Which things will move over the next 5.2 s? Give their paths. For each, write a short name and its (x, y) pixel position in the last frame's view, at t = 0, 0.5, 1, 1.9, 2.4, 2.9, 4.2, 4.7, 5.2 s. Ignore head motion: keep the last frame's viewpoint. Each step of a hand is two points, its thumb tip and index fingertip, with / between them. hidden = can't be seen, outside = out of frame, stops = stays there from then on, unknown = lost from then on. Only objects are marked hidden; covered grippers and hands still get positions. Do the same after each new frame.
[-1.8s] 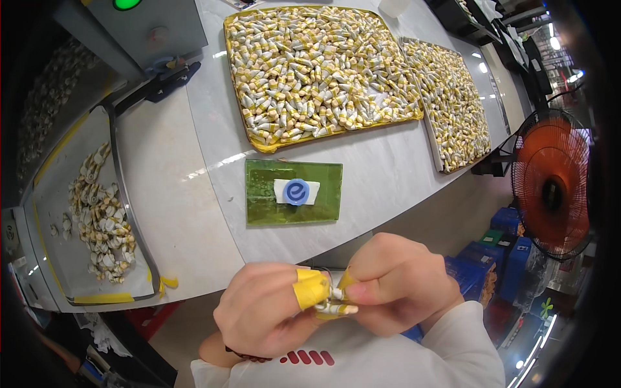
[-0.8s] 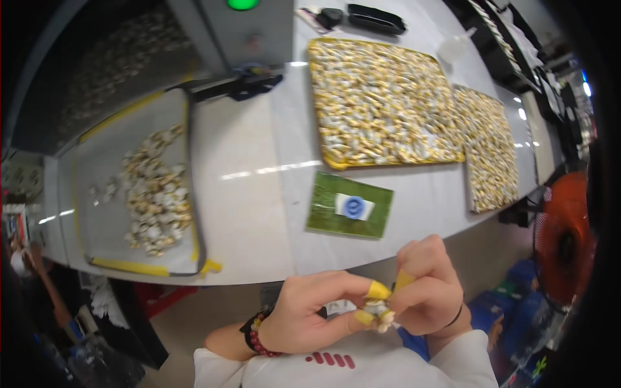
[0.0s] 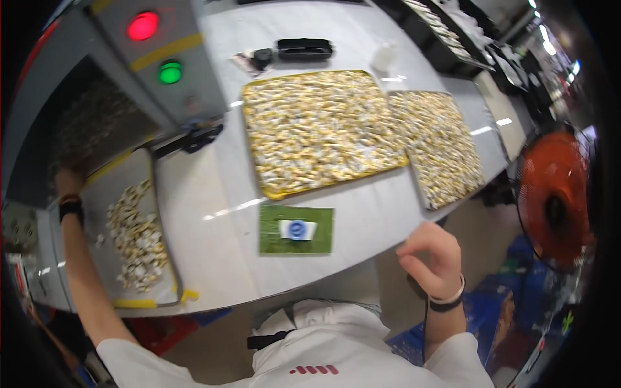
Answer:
white and gold figurine body: hidden hidden (285, 285) (257, 305) (296, 304) (308, 309) (285, 301) (282, 302) (268, 304)
small white and gold figurine limb: hidden hidden (365, 158) (332, 240) (303, 297) hidden (296, 304) (289, 307) (275, 310)
small white and gold figurine limb: hidden hidden hidden hidden hidden hidden hidden (362, 202) (304, 231)
left hand: (83, 161)/(78, 157) (61, 184)/(61, 168) (275, 290)/(290, 277) (234, 311)/(275, 289) (274, 299)/(311, 296) (295, 301)/(312, 309) (272, 304)/(294, 291) (271, 310)/(291, 290) (257, 313)/(279, 294)
right hand: (402, 257)/(404, 250) (376, 150)/(378, 144) (369, 165)/(365, 161) (315, 235)/(310, 233) (321, 298)/(309, 290) (330, 305)/(316, 295) (449, 149)/(447, 149) (369, 205)/(369, 197) (323, 235)/(316, 227)

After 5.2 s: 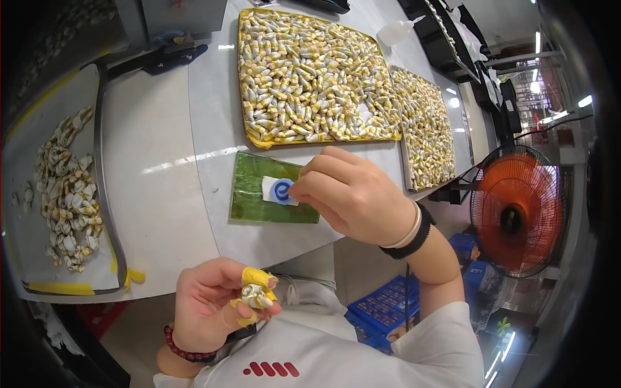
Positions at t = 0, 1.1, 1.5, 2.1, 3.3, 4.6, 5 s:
white and gold figurine body: (254, 296) (306, 313) (317, 326) (312, 301) hidden hidden hidden
small white and gold figurine limb: (265, 303) (326, 318) (338, 327) (322, 318) hidden hidden hidden
small white and gold figurine limb: (289, 195) (320, 301) (330, 314) hidden hidden hidden hidden
left hand: (245, 312)/(262, 279) (306, 317)/(301, 292) (303, 322)/(306, 306) (316, 313)/(311, 275) (43, 209)/(30, 180) (284, 319)/(286, 295) (297, 306)/(305, 286)
right hand: (313, 202)/(308, 192) (323, 299)/(330, 294) (331, 309)/(339, 303) (334, 307)/(341, 300) (345, 273)/(347, 254) (375, 117)/(374, 112) (380, 116)/(381, 114)

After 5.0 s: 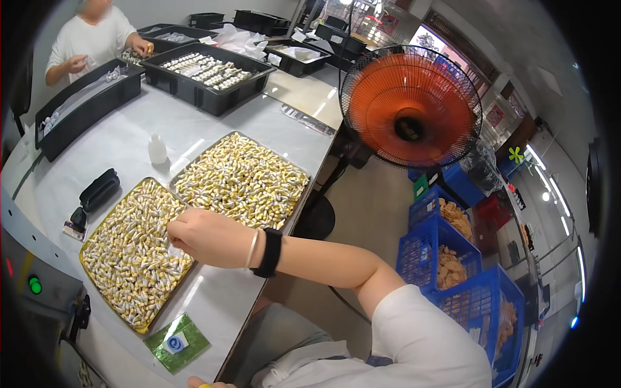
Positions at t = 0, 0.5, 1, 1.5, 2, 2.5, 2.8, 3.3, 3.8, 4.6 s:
small white and gold figurine limb: hidden hidden (182, 341) (190, 365) outside outside outside outside outside outside
left hand: outside outside outside outside outside outside outside outside/(213, 380) outside/(208, 386) outside
right hand: (181, 245)/(181, 242) (191, 332)/(189, 324) (195, 336)/(186, 334) (195, 343)/(182, 340) (210, 378)/(193, 382) outside outside outside (244, 190)/(236, 174) (226, 202)/(227, 199)

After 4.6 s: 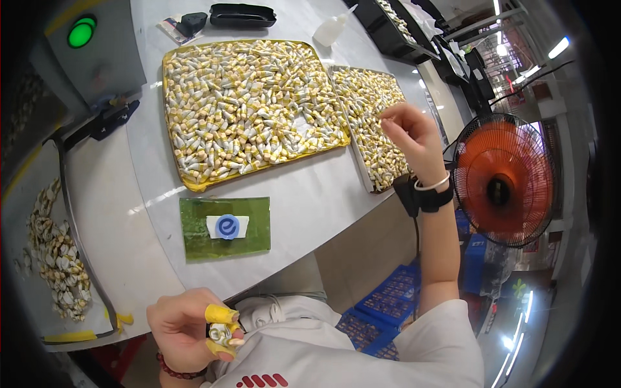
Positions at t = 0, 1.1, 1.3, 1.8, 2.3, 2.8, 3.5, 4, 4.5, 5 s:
white and gold figurine body: (220, 334) (189, 328) (189, 326) (205, 323) (233, 343) (253, 339) (257, 335) (264, 327) (281, 335) (292, 335)
small white and gold figurine limb: (235, 342) (199, 335) (199, 333) (220, 330) (253, 351) (275, 344) (275, 341) (278, 339) (301, 348) (312, 347)
small white and gold figurine limb: hidden (237, 229) (238, 242) (243, 283) (253, 335) (258, 331) (261, 327) hidden hidden hidden
left hand: (233, 357)/(219, 310) (191, 353)/(197, 307) (191, 354)/(195, 305) (229, 341)/(202, 306) (262, 358)/(223, 321) (259, 336)/(244, 324) (266, 334)/(248, 319) (262, 336)/(262, 306) (287, 348)/(268, 321) (301, 346)/(277, 324)
right hand: (384, 126)/(384, 124) (258, 233)/(251, 227) (251, 236)/(242, 233) (258, 247)/(253, 237) (266, 327)/(261, 326) (274, 328)/(269, 327) (271, 325)/(279, 328) (282, 329)/(279, 320) (291, 342)/(291, 332) (300, 344)/(300, 331)

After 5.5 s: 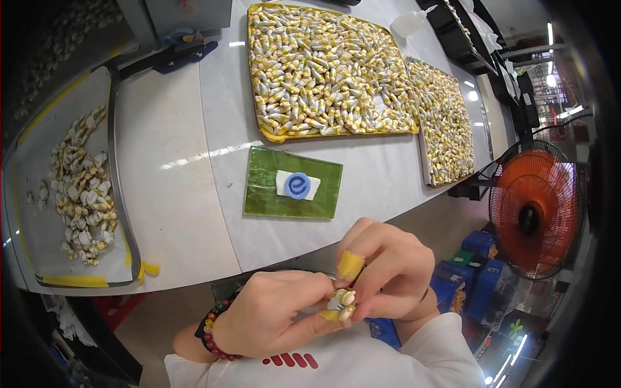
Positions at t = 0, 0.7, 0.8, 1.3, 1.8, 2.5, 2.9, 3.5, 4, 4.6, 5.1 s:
white and gold figurine body: (339, 303) (232, 289) (96, 217) hidden hidden hidden hidden hidden hidden hidden hidden
white and gold figurine body: hidden hidden hidden hidden hidden (277, 264) (262, 264) (275, 281) (312, 290) (318, 288) (283, 292)
small white and gold figurine limb: hidden hidden hidden hidden hidden (353, 161) (346, 186) (332, 236) (317, 282) (302, 293) (292, 299)
left hand: (353, 323)/(337, 300) (214, 284)/(197, 271) (107, 235)/(88, 223) (58, 73)/(55, 63) unknown
right hand: (347, 314)/(352, 296) (345, 295)/(351, 287) (354, 286)/(361, 275) (387, 258)/(395, 250) (412, 142)/(417, 130) (366, 160)/(368, 152) (325, 192)/(322, 185) (325, 209)/(316, 197) (341, 279)/(335, 263) (358, 270)/(355, 260) (446, 131)/(448, 125)

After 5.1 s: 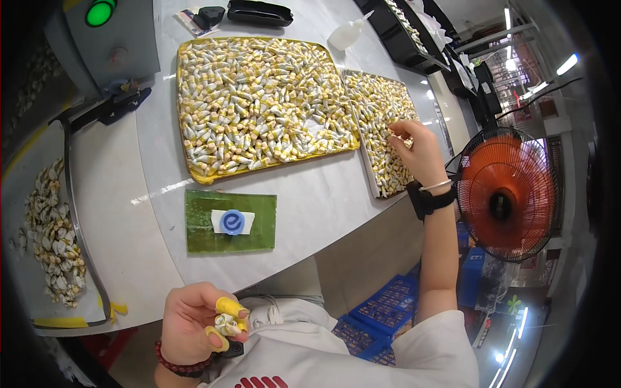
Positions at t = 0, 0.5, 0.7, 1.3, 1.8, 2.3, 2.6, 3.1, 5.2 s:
white and gold figurine body: (227, 325) (218, 331) (222, 330) (203, 332) (239, 340) (267, 344) (270, 346) (275, 347) hidden
small white and gold figurine limb: (236, 331) (226, 339) (230, 340) (216, 339) (261, 344) (287, 348) (290, 349) (296, 350) hidden
small white and gold figurine limb: hidden (386, 140) (272, 216) (267, 270) (263, 322) (275, 332) (276, 334) (280, 334) hidden
left hand: (216, 340)/(228, 311) (209, 346)/(223, 313) (199, 353)/(230, 311) (201, 355)/(203, 308) (269, 358)/(231, 318) (267, 338)/(255, 325) (272, 341)/(261, 327) (283, 346)/(268, 327) unknown
right hand: (393, 138)/(395, 131) (394, 146)/(390, 133) (296, 217)/(286, 204) (259, 233)/(244, 223) (277, 316)/(267, 313) (292, 327)/(281, 323) (294, 329)/(284, 325) (292, 329)/(288, 321) (346, 245)/(353, 242)

